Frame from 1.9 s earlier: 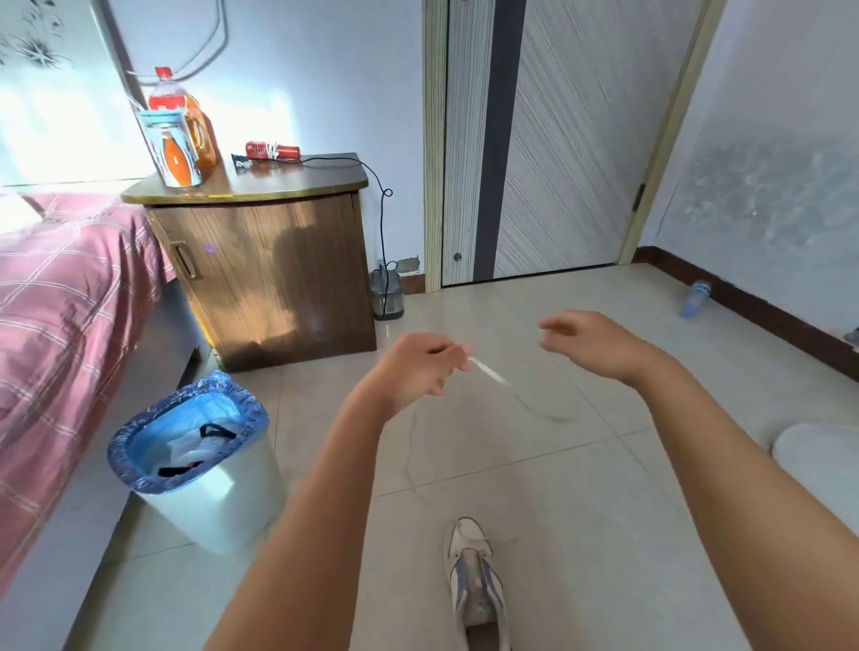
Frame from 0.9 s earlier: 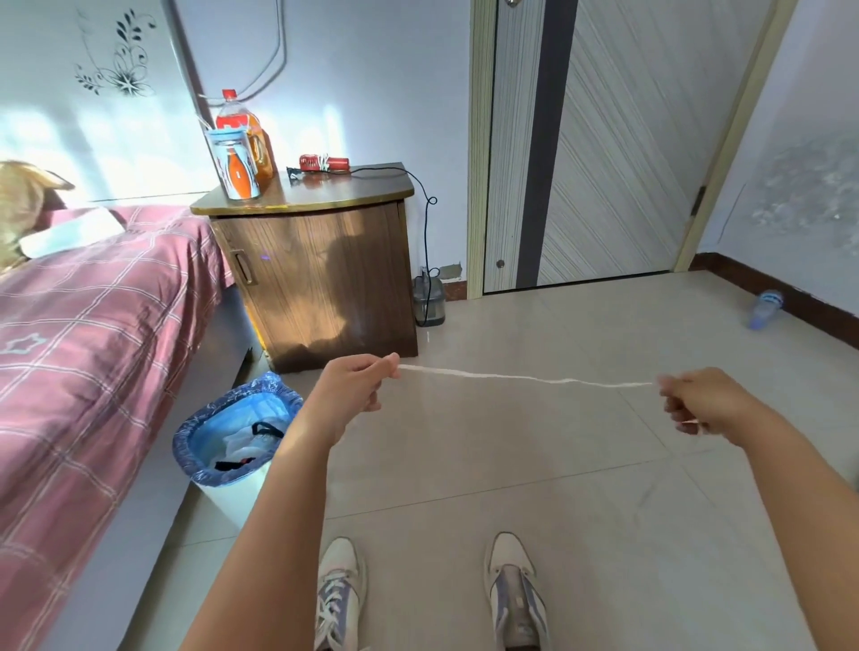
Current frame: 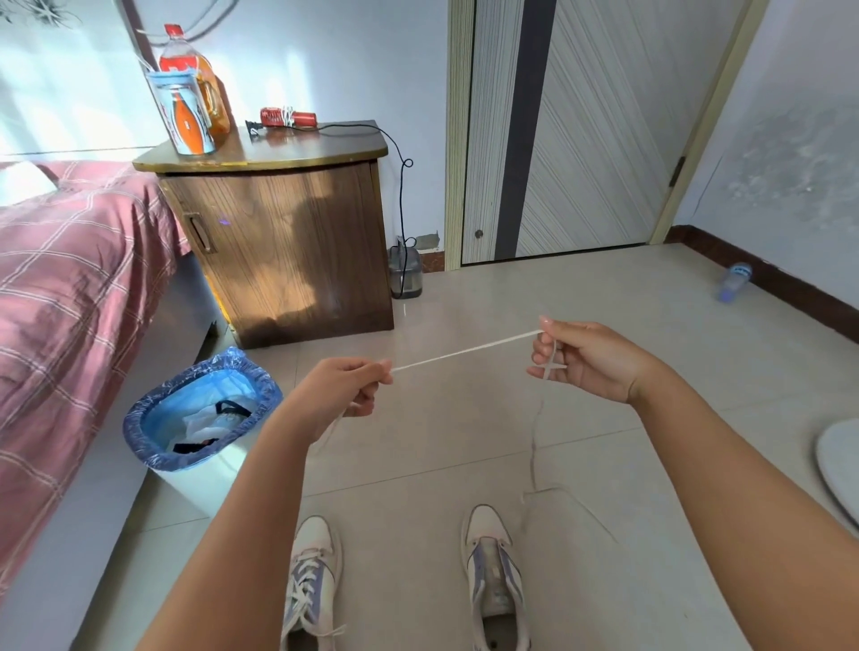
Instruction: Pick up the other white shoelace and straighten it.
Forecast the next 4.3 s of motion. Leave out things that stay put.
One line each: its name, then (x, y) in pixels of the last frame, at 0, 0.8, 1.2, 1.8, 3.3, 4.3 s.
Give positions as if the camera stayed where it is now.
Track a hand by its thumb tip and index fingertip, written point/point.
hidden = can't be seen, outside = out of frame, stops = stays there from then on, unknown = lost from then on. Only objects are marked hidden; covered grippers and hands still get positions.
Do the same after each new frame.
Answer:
white shoelace: (503, 341) (451, 379) (467, 419) (450, 450) (466, 400) (450, 471)
left hand: (388, 363)/(391, 385) (400, 392)/(396, 409) (410, 408)/(419, 408) (454, 397)/(453, 424) (383, 368)/(387, 376) (428, 402)/(427, 398)
right hand: (537, 320)/(545, 341) (486, 358)/(500, 380) (476, 372)/(488, 395) (452, 384)/(464, 406) (545, 362)/(544, 373) (458, 382)/(454, 384)

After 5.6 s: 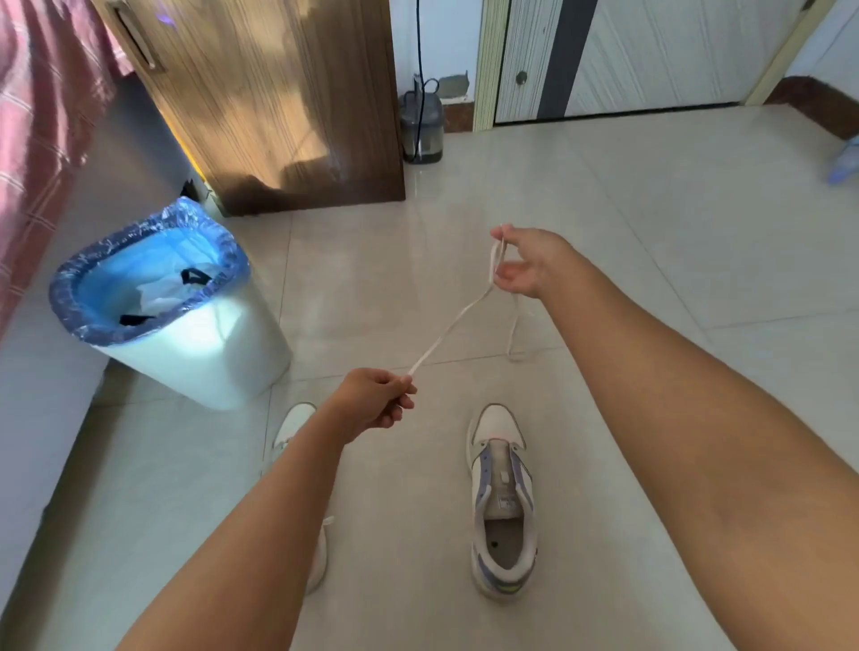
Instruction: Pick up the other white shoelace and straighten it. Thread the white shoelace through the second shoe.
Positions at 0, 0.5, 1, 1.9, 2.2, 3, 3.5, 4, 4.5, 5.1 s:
white shoelace: (472, 306) (502, 332) (505, 333) (506, 340) (505, 339) (498, 345) (495, 346) (494, 345) (495, 353) (504, 376)
white and purple sneaker: (501, 497) (501, 497) (501, 497) (509, 521) (518, 523) (526, 522) (522, 526) (528, 528) (503, 506) (496, 516)
left hand: (409, 384)/(414, 397) (460, 434)/(462, 436) (475, 451)/(478, 449) (502, 468)/(493, 463) (492, 475)/(490, 476) (492, 471)/(495, 479) (495, 477)/(491, 461) (509, 517)/(497, 468) (480, 494)/(470, 452) (499, 466)/(500, 457)
right hand: (501, 250)/(492, 256) (527, 439)/(530, 439) (521, 443)/(525, 434) (514, 461)/(516, 448) (529, 473)/(526, 446) (518, 471)/(519, 468) (521, 495)/(516, 482) (505, 459)/(501, 448) (528, 497)/(514, 490) (509, 463)/(513, 474)

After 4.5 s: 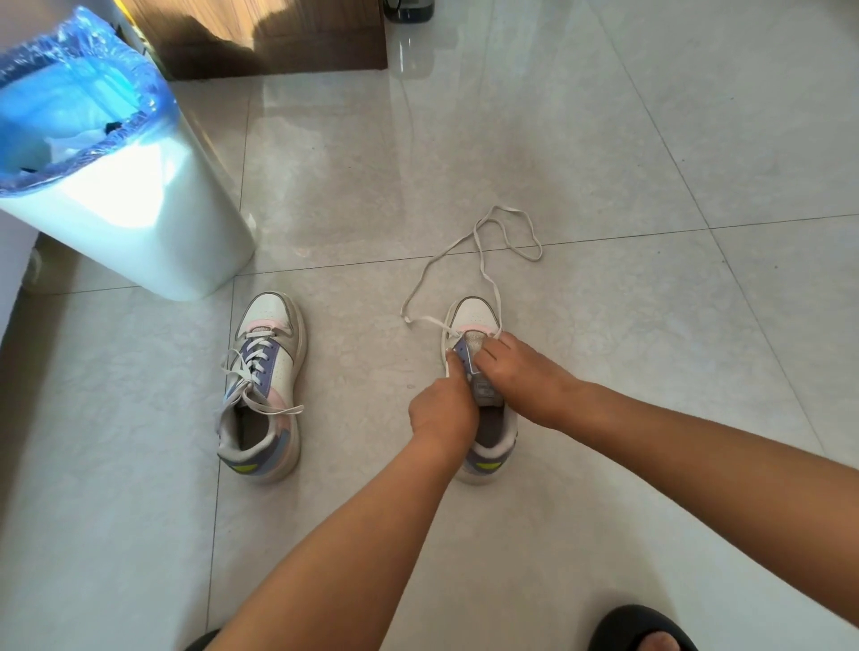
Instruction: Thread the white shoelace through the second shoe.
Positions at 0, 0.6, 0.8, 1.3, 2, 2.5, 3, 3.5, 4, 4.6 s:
white shoelace: (483, 228) (491, 249) (491, 250) (492, 249) (490, 251) (490, 272) (482, 322) (481, 318) (487, 313) (440, 283)
white and purple sneaker: (482, 392) (473, 399) (473, 399) (473, 399) (473, 399) (468, 377) (468, 387) (473, 370) stops
left hand: (459, 383)/(450, 342) (479, 348)/(481, 339) (476, 335)/(484, 343) (473, 336)/(478, 343) (481, 341)/(467, 325) (475, 393)/(452, 376) (498, 382)/(491, 381) (508, 379)/(508, 381) (428, 361)/(428, 361) (417, 237)/(433, 223)
right hand: (509, 385)/(494, 377) (490, 346)/(494, 357) (489, 331)/(487, 335) (476, 333)/(477, 327) (472, 334)/(468, 331) (478, 397)/(474, 407) (549, 384)/(542, 369) (476, 360)/(468, 373) (471, 395)/(462, 407) (476, 414)/(470, 434)

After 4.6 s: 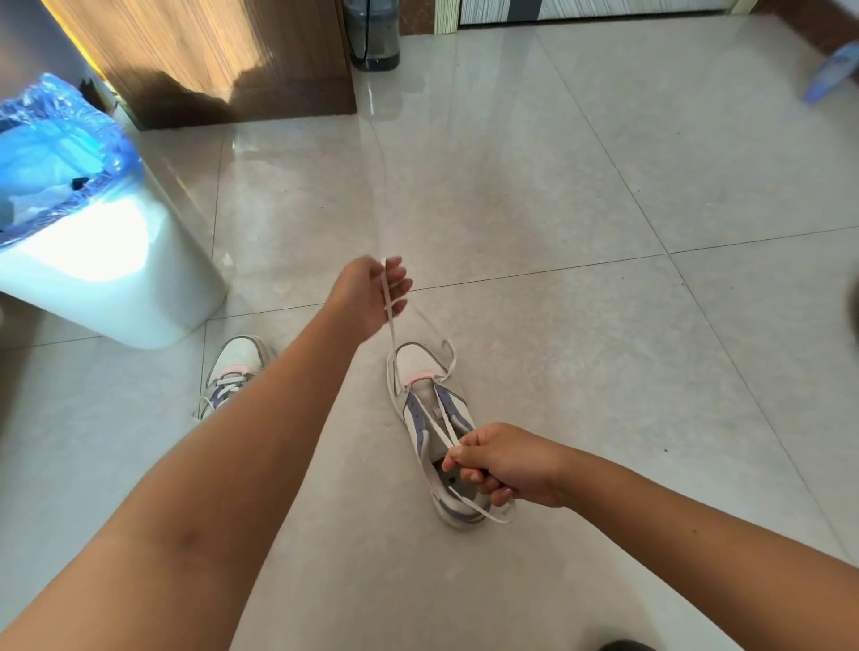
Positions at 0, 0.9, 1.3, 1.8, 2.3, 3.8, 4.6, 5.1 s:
white shoelace: (409, 322) (412, 378) (394, 497) (406, 497) (405, 433) (413, 415) (404, 404) (437, 379)
white and purple sneaker: (438, 427) (428, 417) (394, 397) (388, 397) (388, 397) (403, 401) (392, 413) (410, 422)
left hand: (385, 277)/(400, 264) (408, 424)/(405, 429) (367, 393)/(363, 394) (391, 474)/(428, 448) (422, 507)/(423, 503) (383, 405)/(384, 379) (354, 381)/(357, 421) (323, 449)/(313, 492)
right hand: (451, 452)/(445, 473) (436, 433)/(435, 462) (403, 610)/(433, 646) (441, 597)/(447, 644) (449, 483)/(425, 513) (424, 456)/(404, 484) (461, 404)/(441, 424) (612, 370)/(611, 386)

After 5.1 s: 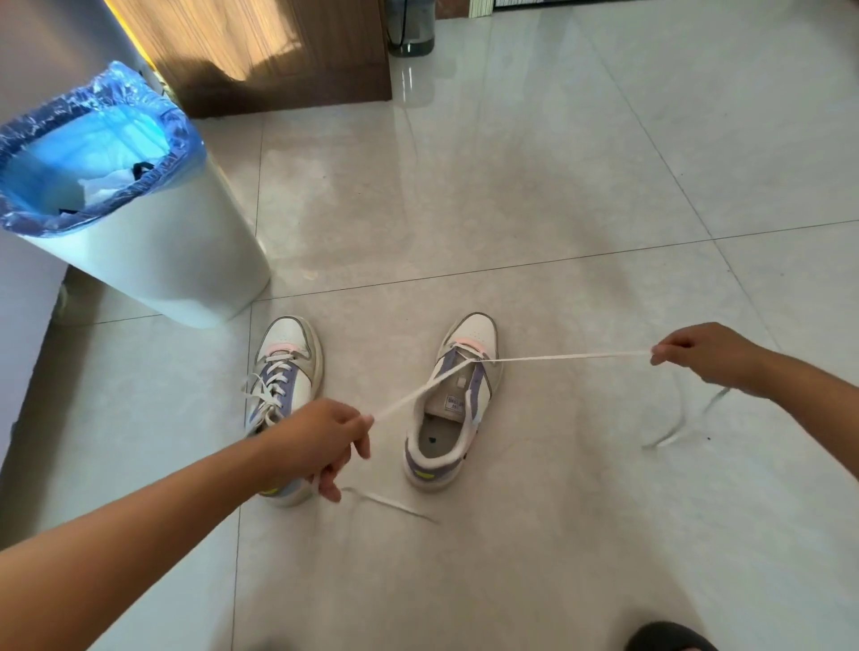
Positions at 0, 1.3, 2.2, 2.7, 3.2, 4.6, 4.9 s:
white shoelace: (481, 360) (501, 437) (490, 409) (463, 379) (497, 410) (485, 401) (541, 425)
white and purple sneaker: (454, 400) (532, 471) (532, 471) (532, 471) (532, 471) (528, 455) (522, 448)
left hand: (372, 423)/(364, 463) (410, 524)/(415, 551) (333, 537)/(336, 555) (339, 538)/(341, 555) (463, 412)/(463, 411) (511, 468)/(494, 464) (496, 449)/(479, 454)
right hand: (657, 354)/(656, 370) (547, 414)/(563, 420) (547, 370)/(541, 380) (484, 377)/(489, 391) (527, 419)/(522, 425) (531, 415)/(523, 420) (779, 645)/(739, 608)

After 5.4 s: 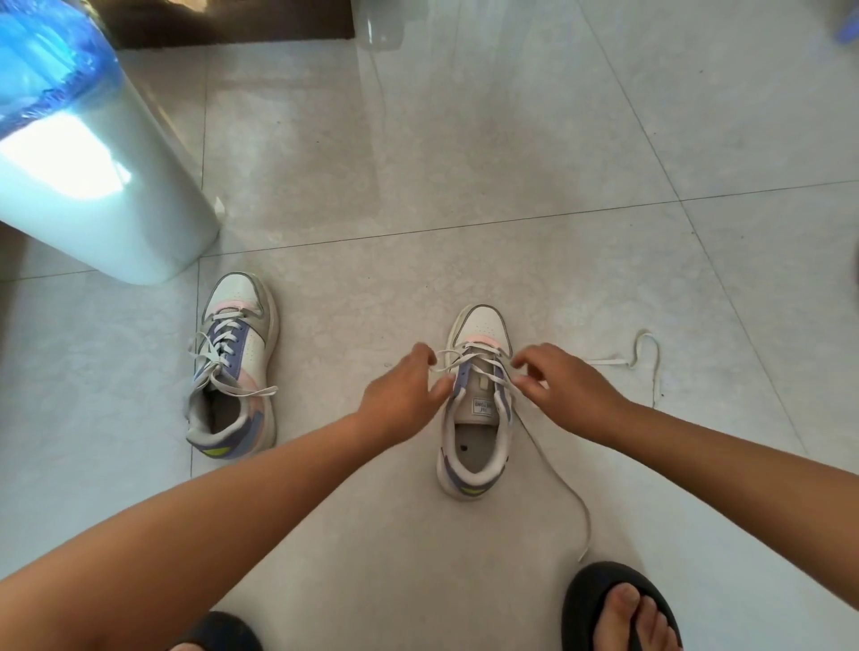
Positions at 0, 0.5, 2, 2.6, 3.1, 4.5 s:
white shoelace: (486, 366) (474, 357) (470, 374) (468, 395) (449, 364) (438, 379)
white and purple sneaker: (476, 401) (476, 401) (476, 401) (450, 391) stops
left hand: (453, 371)/(435, 359) (436, 334)/(444, 347) (456, 427)/(431, 416) (425, 398)/(416, 414) (427, 401)/(417, 419) (424, 356)/(409, 346)
right hand: (504, 377)/(507, 370) (492, 373)/(500, 378) (498, 412)/(501, 412) (563, 520)/(571, 522) (464, 347)/(468, 337) (448, 338)/(451, 355)

